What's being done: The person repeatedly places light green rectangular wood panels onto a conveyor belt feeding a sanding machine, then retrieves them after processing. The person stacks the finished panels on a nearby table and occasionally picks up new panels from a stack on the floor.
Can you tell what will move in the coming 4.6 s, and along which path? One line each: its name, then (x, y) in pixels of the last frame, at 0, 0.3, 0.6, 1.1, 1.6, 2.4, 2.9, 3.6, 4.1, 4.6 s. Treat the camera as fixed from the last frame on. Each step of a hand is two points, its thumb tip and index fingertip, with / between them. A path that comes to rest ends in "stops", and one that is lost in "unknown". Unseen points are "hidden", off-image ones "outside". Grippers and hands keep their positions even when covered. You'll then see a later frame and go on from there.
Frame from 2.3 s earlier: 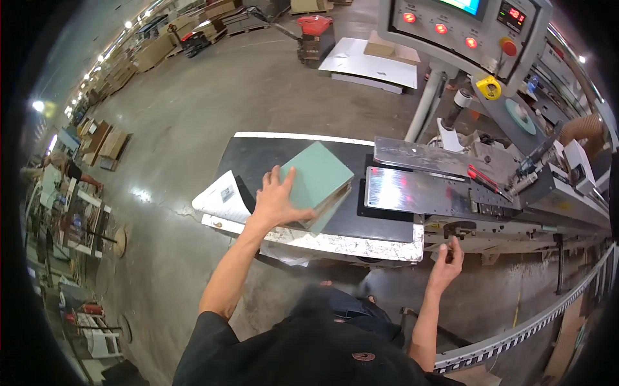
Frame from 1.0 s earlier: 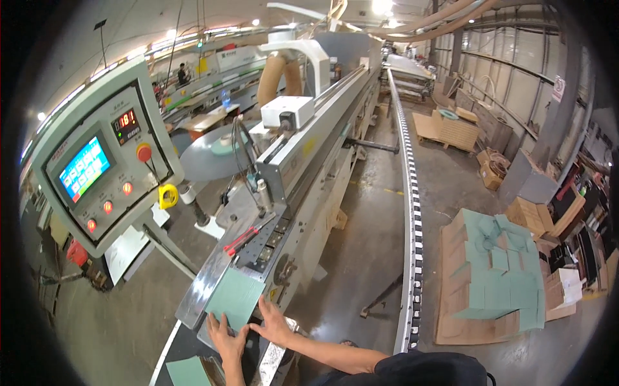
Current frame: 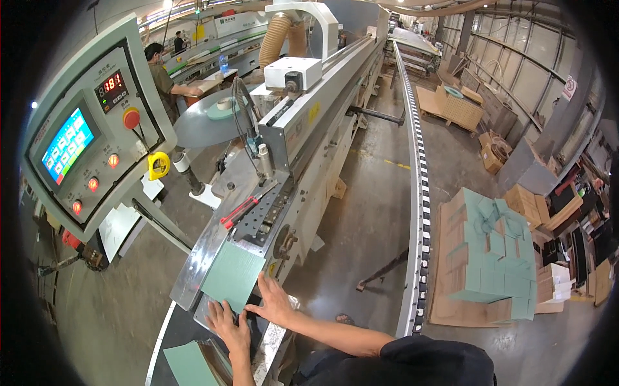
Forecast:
light green wood panel: (233, 275) (232, 276) (240, 264) (278, 223) (302, 186) hidden hidden hidden hidden hidden
light green wood panel: (190, 366) (190, 366) (190, 366) (190, 366) (190, 366) (194, 362) (206, 327) (229, 278) (227, 283) (238, 267)
left hand: (241, 315)/(223, 301) (241, 315)/(224, 301) (250, 302)/(233, 290) (278, 247)/(261, 236) (305, 244)/(292, 226) (228, 378)/(182, 371) (236, 360)/(187, 337) (241, 306)/(220, 294) (238, 321)/(218, 310) (251, 304)/(233, 293)
right hand: (247, 306)/(263, 269) (247, 306)/(263, 269) (257, 294)/(269, 255) (283, 242)/(293, 204) (299, 203)/(308, 180) (280, 284)/(275, 268) (272, 310)/(268, 293) (245, 306)/(254, 277) (243, 314)/(255, 278) (257, 296)/(265, 262)

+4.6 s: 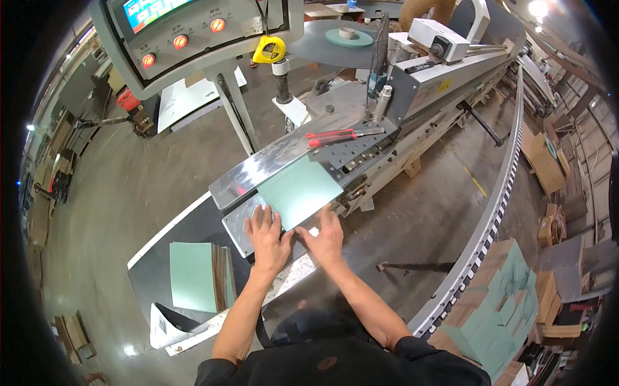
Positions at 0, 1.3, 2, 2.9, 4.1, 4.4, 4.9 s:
light green wood panel: (300, 191) (413, 135) hidden hidden hidden hidden hidden
light green wood panel: (192, 276) (192, 276) (194, 264) (290, 197) (284, 200) (284, 200) (302, 190)
left hand: (289, 233)/(277, 214) (377, 211)/(374, 185) (218, 288)/(181, 269) (290, 232)/(278, 207) (266, 244)/(257, 221) (265, 244)/(258, 223) (285, 235)/(278, 213)
right hand: (299, 228)/(327, 200) (405, 149)/(414, 144) (351, 207)/(353, 195) (300, 233)/(310, 213) (276, 238)/(314, 210) (275, 239)/(313, 210) (296, 230)/(332, 197)

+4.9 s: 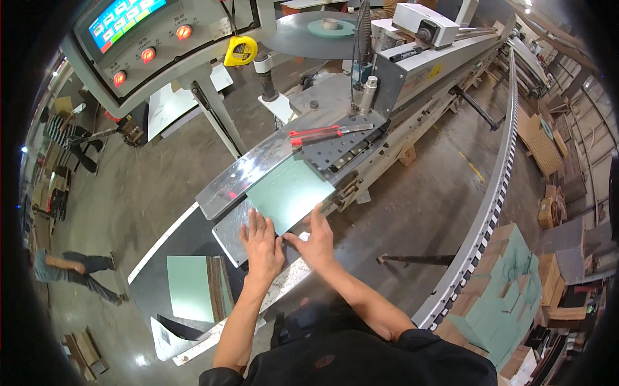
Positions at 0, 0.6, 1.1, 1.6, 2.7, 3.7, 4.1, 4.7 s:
light green wood panel: (290, 193) (354, 165) (368, 152) (365, 151) (418, 110) hidden hidden hidden
light green wood panel: (191, 288) (191, 288) (191, 288) (191, 288) (191, 288) (191, 288) (179, 276) (273, 209)
left hand: (277, 240)/(268, 219) (331, 197)/(323, 176) (348, 189)/(341, 165) (348, 174)/(342, 161) (189, 278)/(161, 267) (215, 294)/(180, 269) (200, 299)/(166, 271) (275, 246)/(268, 216)
right hand: (288, 235)/(322, 198) (339, 192)/(369, 158) (347, 175)/(385, 143) (347, 171)/(379, 141) (370, 166)/(387, 152) (345, 232)/(353, 217) (348, 239)/(355, 222) (294, 249)/(305, 223)

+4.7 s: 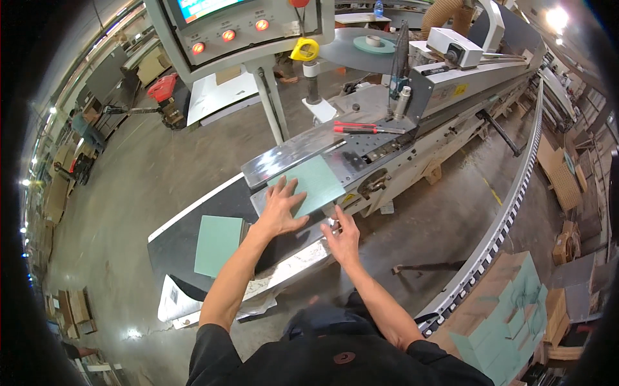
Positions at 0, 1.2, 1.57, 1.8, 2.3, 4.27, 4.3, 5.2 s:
light green wood panel: (311, 184) (327, 175) (359, 163) (379, 162) (413, 143) hidden hidden hidden
light green wood panel: (219, 246) (219, 246) (219, 246) (219, 246) (219, 246) (310, 184) stops
left hand: (306, 222)/(304, 194) (308, 217)/(303, 200) (337, 200)/(335, 182) (352, 190)/(349, 174) (396, 169)/(392, 153) (296, 222)/(286, 198) (294, 223)/(284, 200) (290, 221)/(284, 204)
right hand: (322, 227)/(336, 205) (317, 214)/(350, 188) (345, 197)/(376, 173) (360, 188)/(389, 165) (398, 164)/(417, 144) (305, 221)/(338, 196) stops

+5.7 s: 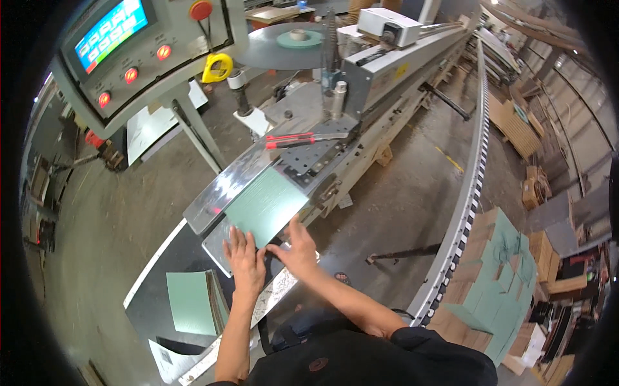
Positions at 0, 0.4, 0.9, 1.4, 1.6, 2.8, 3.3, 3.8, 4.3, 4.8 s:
light green wood panel: (266, 206) (300, 175) (361, 136) (387, 116) (387, 116) hidden hidden hidden hidden hidden
light green wood panel: (191, 302) (191, 302) (191, 302) (191, 302) (191, 302) (234, 262) (256, 212) (245, 209) (254, 212) (254, 216)
left hand: (261, 250)/(249, 232) (293, 220)/(280, 202) (339, 176)/(330, 162) (344, 219)/(340, 194) (229, 291)/(192, 276) (249, 301)/(211, 264) (259, 245)/(239, 219) (240, 242)/(223, 217) (247, 253)/(231, 233) (247, 260)/(233, 238)
right hand: (271, 246)/(298, 210) (301, 216)/(326, 179) (342, 176)/(362, 145) (365, 156)/(376, 142) (354, 197)/(357, 183) (306, 254)/(306, 238) (276, 248)/(287, 223) (249, 247)/(274, 215) (255, 249)/(284, 219) (257, 254)/(283, 221)

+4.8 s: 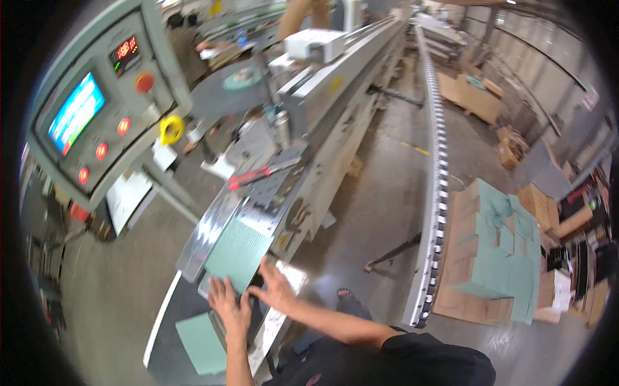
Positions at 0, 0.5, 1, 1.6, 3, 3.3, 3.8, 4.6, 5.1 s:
light green wood panel: (238, 254) (264, 218) (312, 178) (332, 135) hidden hidden hidden hidden hidden
light green wood panel: (201, 343) (201, 343) (201, 343) (201, 343) (201, 336) (202, 336) (206, 309) (232, 262) (253, 228)
red utility knife: (257, 175) (257, 175) (257, 175) (246, 180) (248, 164) stops
left hand: (244, 296)/(225, 279) (273, 256)/(254, 239) (305, 202)/(292, 190) (235, 201)/(228, 181) (238, 354)/(195, 345) (236, 354)/(192, 345) (232, 340)/(189, 314) (246, 298)/(224, 283) (266, 266)/(251, 255)
right hand: (251, 288)/(265, 253) (279, 250)/(290, 212) (310, 198)/(318, 165) (333, 181)/(341, 162) (287, 290)/(278, 276) (280, 302)/(271, 289) (278, 301)/(271, 281) (255, 292)/(267, 252) (274, 260)/(285, 219)

